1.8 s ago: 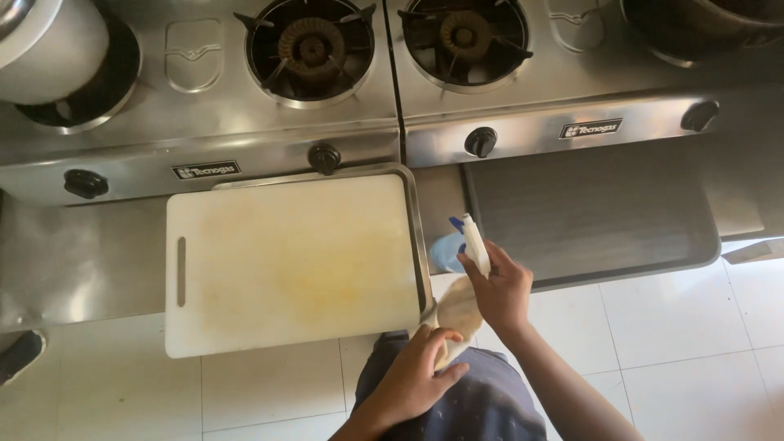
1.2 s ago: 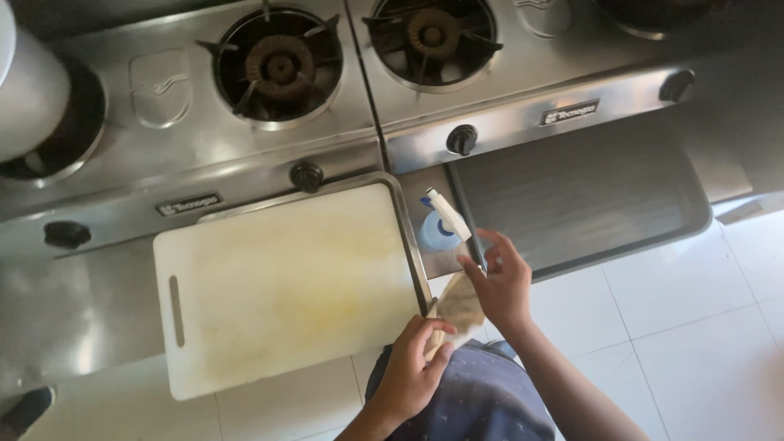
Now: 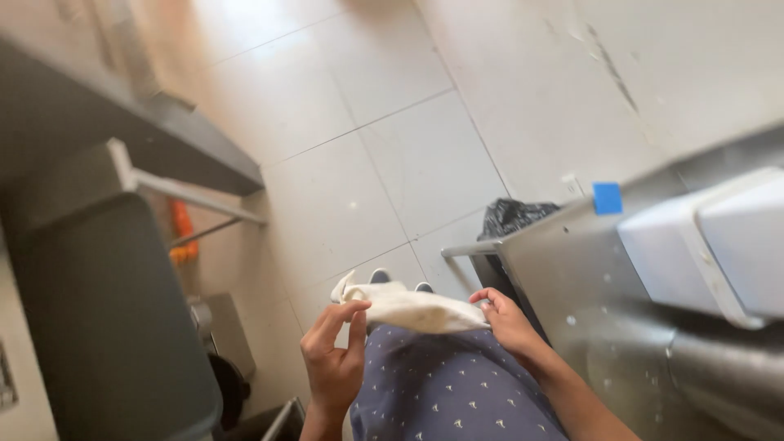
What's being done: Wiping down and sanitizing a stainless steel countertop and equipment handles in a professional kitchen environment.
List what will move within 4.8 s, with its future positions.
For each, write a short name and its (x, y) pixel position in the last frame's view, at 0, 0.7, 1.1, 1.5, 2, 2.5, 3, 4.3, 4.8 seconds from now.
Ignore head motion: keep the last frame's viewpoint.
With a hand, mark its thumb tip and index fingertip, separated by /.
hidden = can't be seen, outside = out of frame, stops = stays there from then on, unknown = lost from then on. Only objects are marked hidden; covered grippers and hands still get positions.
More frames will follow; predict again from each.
off-white cleaning cloth: (414, 310) (502, 320) (560, 349) (578, 381) (573, 354) (575, 341) (573, 327) stops
left hand: (360, 311)/(363, 302) (452, 280)/(469, 272) (518, 288)/(527, 285) (551, 309)/(552, 303) (550, 256)/(543, 263) (563, 263)/(573, 256) (556, 329)/(576, 290) (568, 331)/(587, 278) (568, 332)/(584, 283)
right hand: (481, 308)/(471, 304) (554, 388)/(562, 378) (607, 428)/(606, 418) outside (594, 433)/(595, 424) (612, 408)/(606, 405) (554, 340)/(595, 340) (562, 343)/(622, 354) (565, 354)/(612, 354)

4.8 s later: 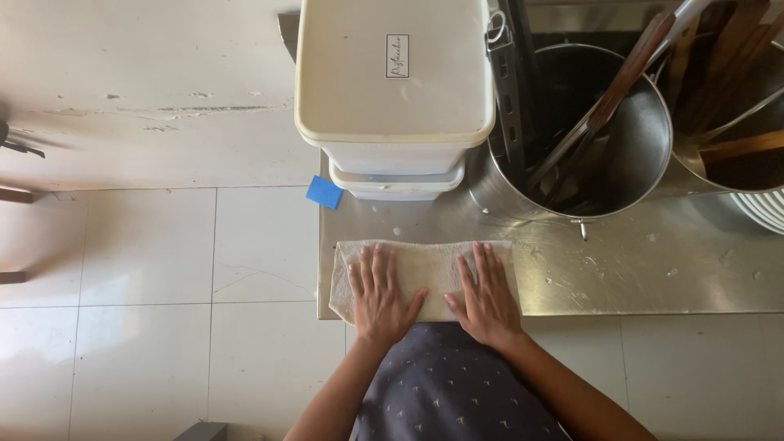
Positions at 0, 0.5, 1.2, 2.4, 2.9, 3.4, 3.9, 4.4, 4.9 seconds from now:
off-white cleaning cloth: (425, 281) (425, 280) (421, 273) (416, 261) (415, 264) (418, 270) (420, 278) (423, 286) (423, 287)
right hand: (448, 296)/(465, 252) (447, 295)/(463, 250) (443, 277)/(459, 233) (429, 251)/(448, 210) (432, 255)/(452, 214) (436, 274)/(456, 232) (440, 288)/(460, 246) (444, 303)/(463, 261) (444, 304)/(463, 261)

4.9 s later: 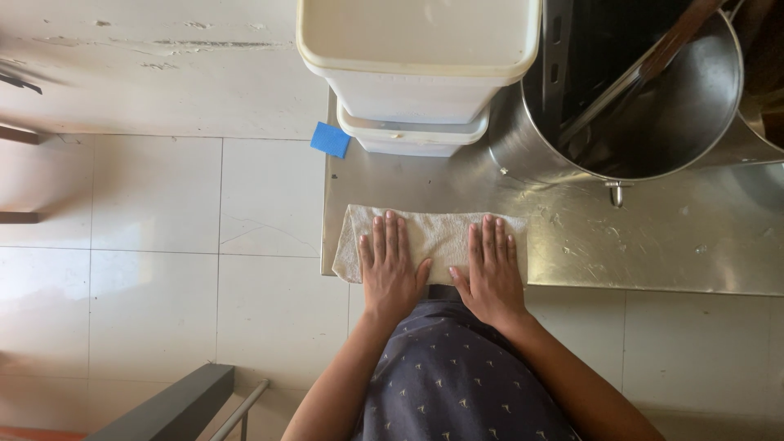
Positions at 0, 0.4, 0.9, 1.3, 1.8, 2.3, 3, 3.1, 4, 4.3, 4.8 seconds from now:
off-white cleaning cloth: (432, 247) (430, 245) (428, 239) (428, 233) (426, 222) (424, 221) (426, 225) (426, 228) (430, 244) (429, 242) (428, 235)
left hand: (429, 258)/(396, 218) (432, 253)/(396, 211) (432, 238)/(394, 195) (431, 222)/(391, 179) (428, 205)/(387, 164) (428, 202)/(387, 163) (428, 210)/(387, 171) (426, 213)/(387, 174) (424, 251)/(396, 214) (428, 247)/(396, 207) (432, 228)/(393, 186)
right hand: (452, 267)/(477, 223) (451, 263)/(474, 217) (446, 250)/(469, 202) (442, 234)/(463, 187) (439, 218)/(459, 170) (439, 215)/(458, 169) (442, 221)/(464, 176) (443, 223)/(465, 179) (448, 256)/(469, 212) (449, 257)/(470, 211) (444, 244)/(464, 197)

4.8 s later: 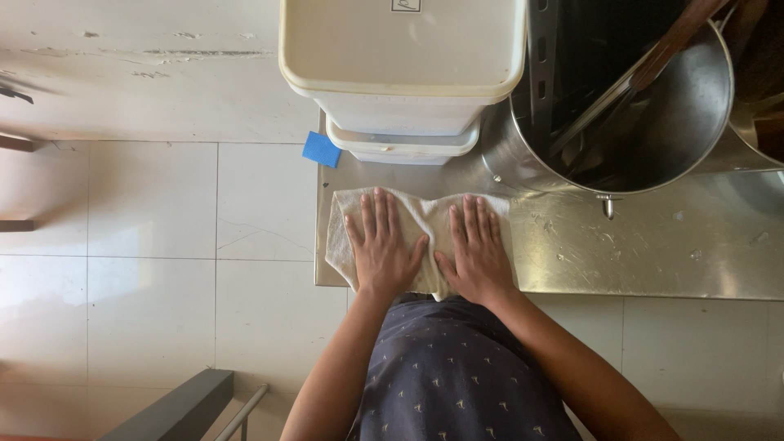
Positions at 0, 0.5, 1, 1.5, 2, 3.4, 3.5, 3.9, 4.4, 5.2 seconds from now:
off-white cleaning cloth: (421, 244) (419, 232) (418, 238) (426, 256) (429, 256) (418, 248) (420, 254) (422, 258) (435, 259) (533, 269)
left hand: (425, 237)/(386, 195) (423, 212)/(383, 172) (423, 226)/(385, 187) (425, 264)/(395, 225) (432, 268)/(397, 223) (425, 248)/(392, 206) (423, 260)/(394, 218) (419, 271)/(398, 229) (442, 266)/(418, 225) (544, 281)/(517, 238)
right hand: (438, 252)/(457, 205) (430, 227)/(449, 180) (434, 237)/(454, 191) (446, 271)/(469, 226) (446, 277)/(467, 229) (437, 259)/(459, 218) (442, 271)/(463, 231) (440, 275)/(464, 234) (451, 278)/(472, 234) (553, 294)/(560, 258)

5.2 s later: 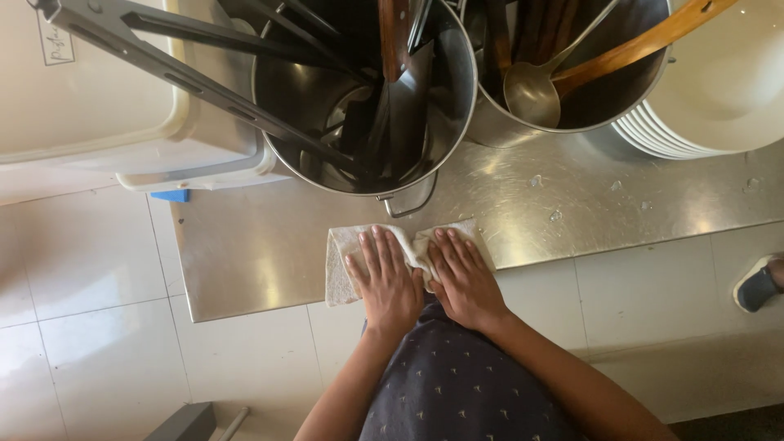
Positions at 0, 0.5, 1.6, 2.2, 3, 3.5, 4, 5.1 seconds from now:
off-white cleaning cloth: (408, 261) (422, 260) (429, 238) (432, 243) (433, 248) (428, 241) (423, 237) (432, 252)
left hand: (420, 271)/(386, 233) (417, 276)/(386, 234) (415, 234)/(385, 198) (419, 249)/(390, 215) (427, 268)/(402, 232) (427, 242)/(397, 204) (423, 230)/(396, 196) (428, 267)/(395, 229)
right hand: (432, 282)/(434, 244) (450, 284)/(472, 237) (444, 225)/(469, 174) (455, 250)/(477, 200) (450, 271)/(456, 224) (436, 247)/(448, 201) (426, 223)/(436, 182) (449, 272)/(473, 221)

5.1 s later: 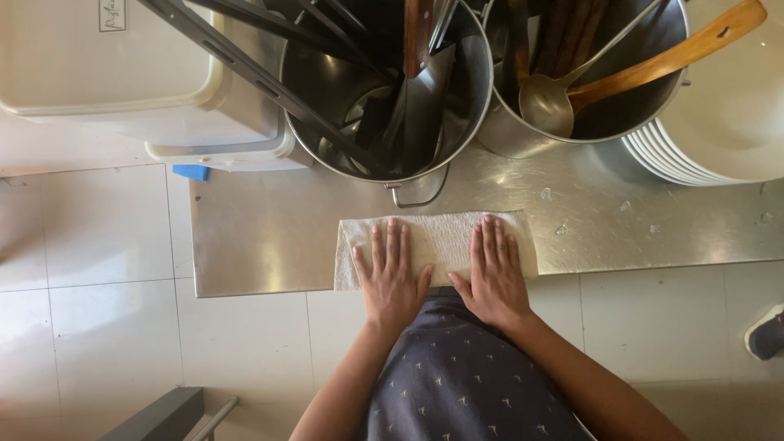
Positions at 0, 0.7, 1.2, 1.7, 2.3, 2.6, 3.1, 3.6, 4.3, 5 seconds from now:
off-white cleaning cloth: (436, 251) (430, 234) (430, 239) (432, 253) (427, 245) (422, 236) (423, 237) (432, 249) (430, 248) (525, 244)
left hand: (431, 266)/(402, 225) (427, 234)/(398, 191) (425, 240)/(395, 201) (416, 276)/(400, 236) (420, 252)/(395, 211) (413, 230)/(384, 196) (413, 235)/(385, 196) (420, 261)/(393, 222) (421, 259)/(392, 222) (521, 257)/(484, 224)
right hand: (452, 273)/(480, 225) (441, 233)/(473, 178) (445, 242)/(475, 189) (451, 277)/(480, 224) (444, 259)/(475, 207) (436, 231)/(467, 178) (439, 235)/(469, 182) (451, 266)/(478, 214) (451, 262)/(478, 213) (557, 266)/(567, 214)

